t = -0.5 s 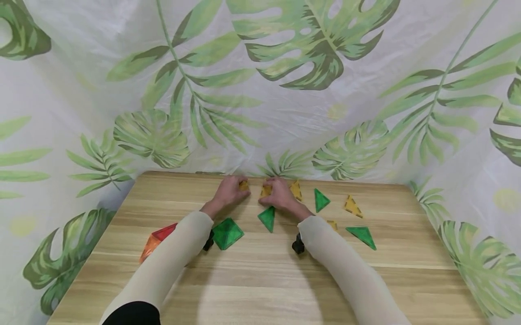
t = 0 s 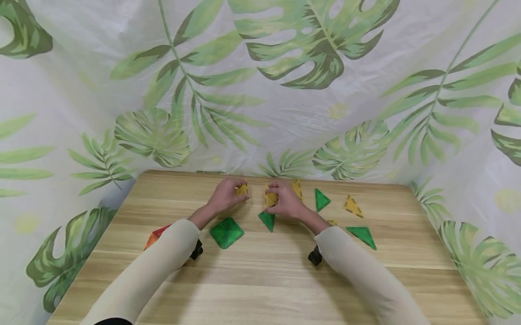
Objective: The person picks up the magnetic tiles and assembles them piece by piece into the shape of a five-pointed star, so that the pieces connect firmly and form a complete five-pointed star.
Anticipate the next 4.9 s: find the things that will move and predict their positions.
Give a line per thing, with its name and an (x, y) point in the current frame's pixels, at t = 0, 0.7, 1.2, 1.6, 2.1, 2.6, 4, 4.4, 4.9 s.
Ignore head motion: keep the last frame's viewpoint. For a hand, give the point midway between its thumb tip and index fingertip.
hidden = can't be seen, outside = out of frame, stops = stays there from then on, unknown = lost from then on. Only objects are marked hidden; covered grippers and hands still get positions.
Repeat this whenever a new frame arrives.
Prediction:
yellow triangle tile: (242, 190) (249, 215) (259, 231) (259, 240) (256, 243) (256, 243) (257, 244) (259, 245) (260, 248)
yellow triangle tile: (269, 198) (284, 226) (292, 239) (294, 243) (292, 246) (288, 250) (282, 253) (280, 253) (274, 253)
left hand: (239, 189) (248, 213) (256, 228) (259, 235) (256, 236) (255, 235) (249, 239) (253, 244) (256, 248)
right hand: (256, 199) (269, 227) (279, 242) (279, 245) (277, 248) (273, 252) (267, 255) (265, 254) (259, 254)

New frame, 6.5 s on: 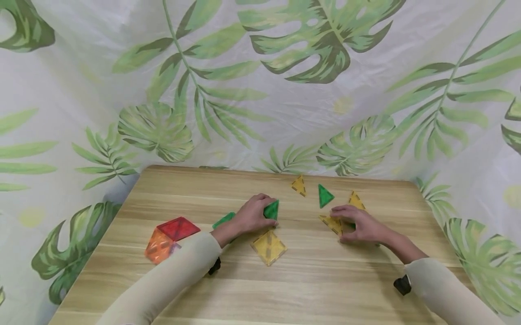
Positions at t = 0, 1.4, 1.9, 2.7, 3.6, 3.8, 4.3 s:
yellow triangle tile: (334, 223) (309, 218) (292, 211) (272, 207) (266, 206) (264, 200) (264, 200)
green triangle tile: (272, 210) (262, 208) (255, 207) (255, 207) (256, 206) (257, 207) (252, 203)
left hand: (267, 211) (257, 210) (250, 209) (250, 209) (252, 207) (260, 205) (279, 200)
right hand: (324, 226) (301, 221) (283, 215) (261, 211) (260, 209) (270, 210) (312, 214)

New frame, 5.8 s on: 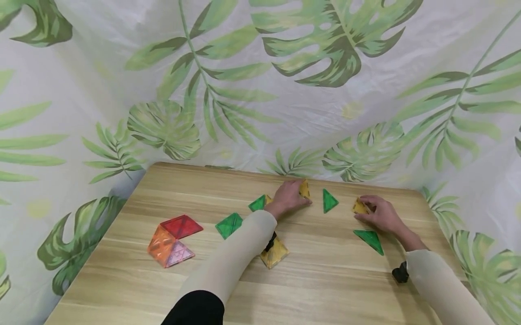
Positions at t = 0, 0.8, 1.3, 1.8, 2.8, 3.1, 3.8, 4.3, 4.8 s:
yellow triangle tile: (304, 190) (306, 190) (304, 190) (303, 194) (291, 218) stops
yellow triangle tile: (360, 207) (357, 208) (359, 211) (348, 215) (314, 232) (314, 232) (315, 232) (312, 231) (306, 230)
left hand: (297, 190) (298, 189) (295, 189) (296, 195) (285, 217) stops
right hand: (346, 206) (342, 207) (344, 210) (334, 216) (301, 234) (302, 234) (307, 233) (305, 230) (298, 226)

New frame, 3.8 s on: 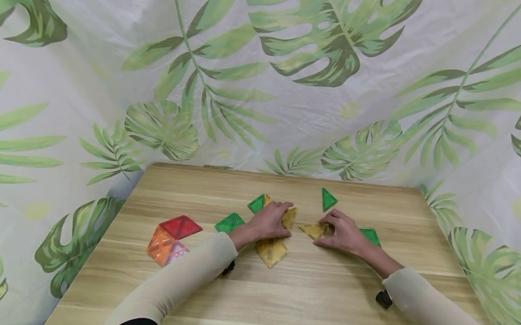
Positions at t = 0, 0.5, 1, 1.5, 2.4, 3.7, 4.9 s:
yellow triangle tile: (314, 231) (311, 230) (305, 230) (299, 225) stops
green triangle tile: (327, 200) (327, 200) (327, 200) (327, 200) (327, 200) (323, 198) (301, 198)
left hand: (282, 218) (282, 218) (282, 218) (282, 220) (299, 212) (314, 214) (291, 196)
right hand: (306, 232) (304, 229) (298, 226) (292, 221) (323, 221) (356, 243) (354, 243)

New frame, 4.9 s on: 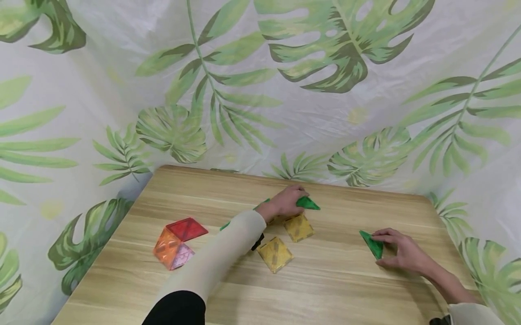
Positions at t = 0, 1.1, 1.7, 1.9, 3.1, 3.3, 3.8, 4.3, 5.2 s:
green triangle tile: (307, 203) (299, 198) (296, 196) (297, 196) stops
green triangle tile: (373, 244) (355, 229) (333, 208) (329, 204) (313, 198) stops
left hand: (297, 201) (289, 198) (287, 197) (287, 198) (290, 199) (291, 199) (290, 198) (283, 196) (228, 203)
right hand: (361, 249) (344, 233) (323, 211) (318, 208) (300, 203) (299, 202) (299, 201) (297, 204) (247, 255)

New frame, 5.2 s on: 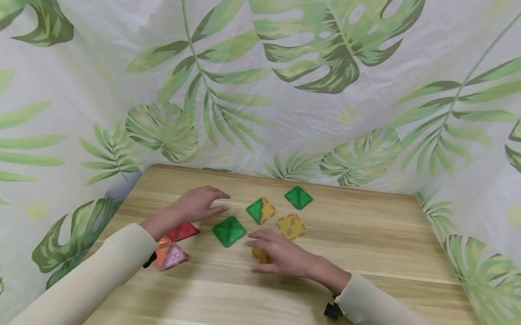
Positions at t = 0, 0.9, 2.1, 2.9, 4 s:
joined red, orange and pink tiles: (173, 246) (172, 244) (182, 261) (218, 285) (226, 283)
left hand: (220, 203) (184, 223) (182, 245) (207, 265) (209, 263)
right hand: (240, 254) (188, 283) (191, 295) (233, 293) (237, 273)

